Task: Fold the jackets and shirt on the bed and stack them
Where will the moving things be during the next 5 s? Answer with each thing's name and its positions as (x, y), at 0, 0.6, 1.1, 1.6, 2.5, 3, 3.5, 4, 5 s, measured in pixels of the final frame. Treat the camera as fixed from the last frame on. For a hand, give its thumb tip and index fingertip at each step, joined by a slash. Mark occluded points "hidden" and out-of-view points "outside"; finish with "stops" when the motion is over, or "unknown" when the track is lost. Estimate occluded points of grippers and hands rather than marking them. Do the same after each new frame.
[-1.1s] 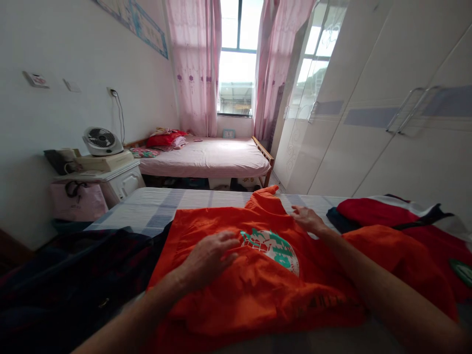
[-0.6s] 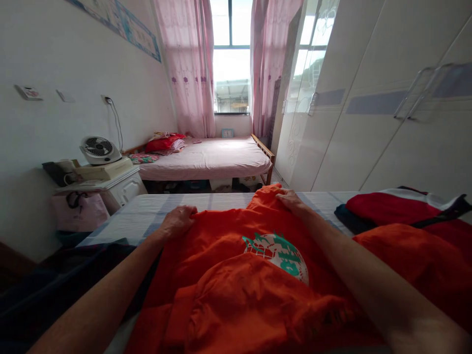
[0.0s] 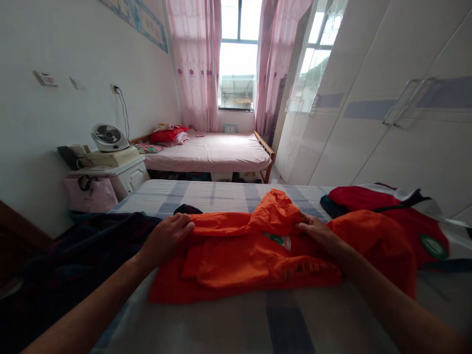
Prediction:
orange hooded jacket: (254, 251) (260, 255) (269, 250) (273, 253) (265, 255) (258, 251) (260, 253) (249, 255) (250, 254)
left hand: (186, 236)/(192, 237) (203, 226)/(206, 221) (268, 200)/(265, 200) (256, 254)/(256, 231) (199, 229)/(202, 220) (227, 253)/(224, 232) (227, 252)/(223, 232) (226, 252)/(224, 233) (281, 278)/(272, 249)
right hand: (292, 228)/(286, 220) (293, 228)/(288, 219) (293, 232)/(287, 224) (297, 222)/(292, 218) (282, 210)/(276, 207) (266, 228)/(266, 214) (395, 232)/(391, 225) (287, 239)/(282, 219) (313, 240)/(308, 245)

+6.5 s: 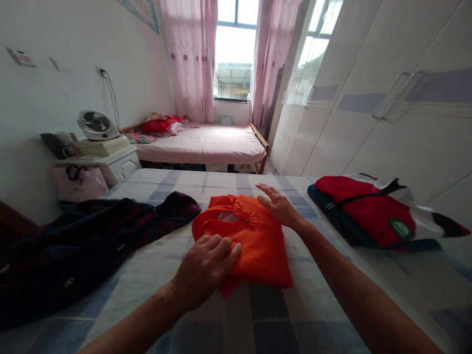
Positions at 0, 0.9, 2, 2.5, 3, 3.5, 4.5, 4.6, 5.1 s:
orange hooded jacket: (245, 239) (246, 238) (344, 162) (365, 176) (390, 193) stops
dark navy and red plaid shirt: (85, 248) (85, 248) (85, 248) (85, 248) (85, 248) (67, 254) (215, 257) (216, 256) (235, 257)
left hand: (230, 256)/(238, 246) (226, 257)/(226, 261) unknown
right hand: (258, 198)/(254, 187) (245, 213)/(251, 209) (394, 155)/(385, 153) unknown

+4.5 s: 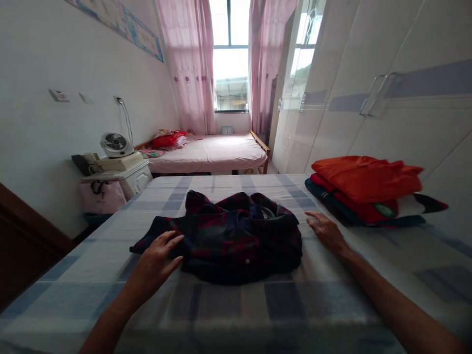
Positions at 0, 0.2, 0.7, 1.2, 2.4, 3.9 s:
dark navy and red plaid shirt: (229, 239) (229, 239) (245, 229) (257, 228) (213, 243) (243, 254)
left hand: (182, 255)/(183, 237) (175, 253)/(179, 234) (137, 222)/(138, 221) (216, 182)/(214, 176) (156, 221)/(159, 222) (172, 215)/(169, 217)
right hand: (310, 218)/(304, 213) (291, 226)/(285, 212) (380, 178)/(370, 180) (334, 186)/(336, 181) (276, 202)/(277, 202) (317, 210)/(313, 210)

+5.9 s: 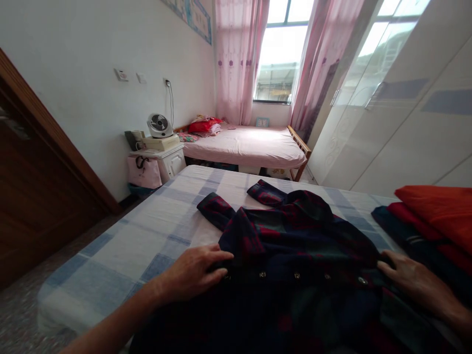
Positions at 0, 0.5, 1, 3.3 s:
dark navy and red plaid shirt: (288, 270) (287, 269) (268, 272) (264, 259)
left hand: (219, 266)/(232, 255) (229, 270)/(234, 241) (196, 230)/(196, 225) (205, 231)/(203, 236)
right hand: (375, 260)/(374, 259) (354, 230)/(356, 225) (360, 230)/(356, 236) (351, 229)/(348, 233)

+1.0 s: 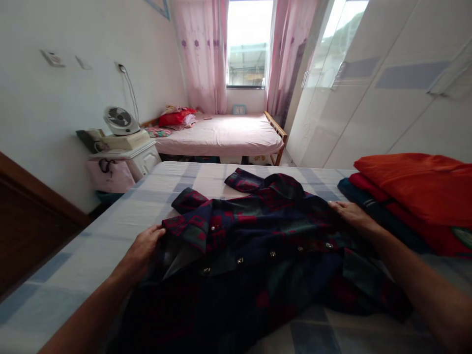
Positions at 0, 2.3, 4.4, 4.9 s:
dark navy and red plaid shirt: (251, 256) (246, 244) (255, 228) (248, 232)
left hand: (170, 229)/(172, 224) (179, 229)/(180, 233) (161, 266)/(158, 264) (152, 263)/(155, 257)
right hand: (329, 203)/(326, 208) (321, 203)/(319, 206) (389, 290)/(376, 278) (377, 277)/(372, 277)

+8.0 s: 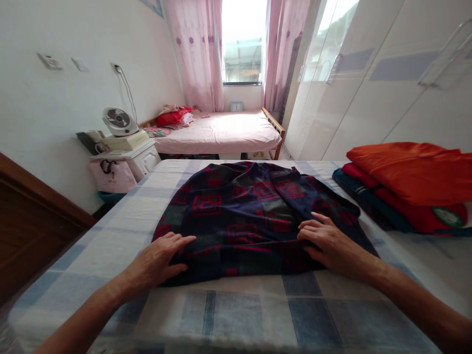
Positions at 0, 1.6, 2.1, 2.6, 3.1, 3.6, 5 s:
dark navy and red plaid shirt: (251, 224) (249, 220) (244, 216) (251, 223) (247, 222) (250, 225) (248, 219)
left hand: (181, 263)/(195, 243) (157, 241)/(150, 225) (155, 234)/(153, 218) (151, 241)/(152, 226) (154, 243)/(154, 231) (155, 244)/(154, 231) (171, 238)/(176, 226)
right hand: (307, 245)/(301, 247) (362, 264)/(368, 237) (376, 229)/(360, 225) (383, 246)/(371, 239) (321, 216)/(327, 215) (346, 170)/(338, 168) (341, 226)/(333, 218)

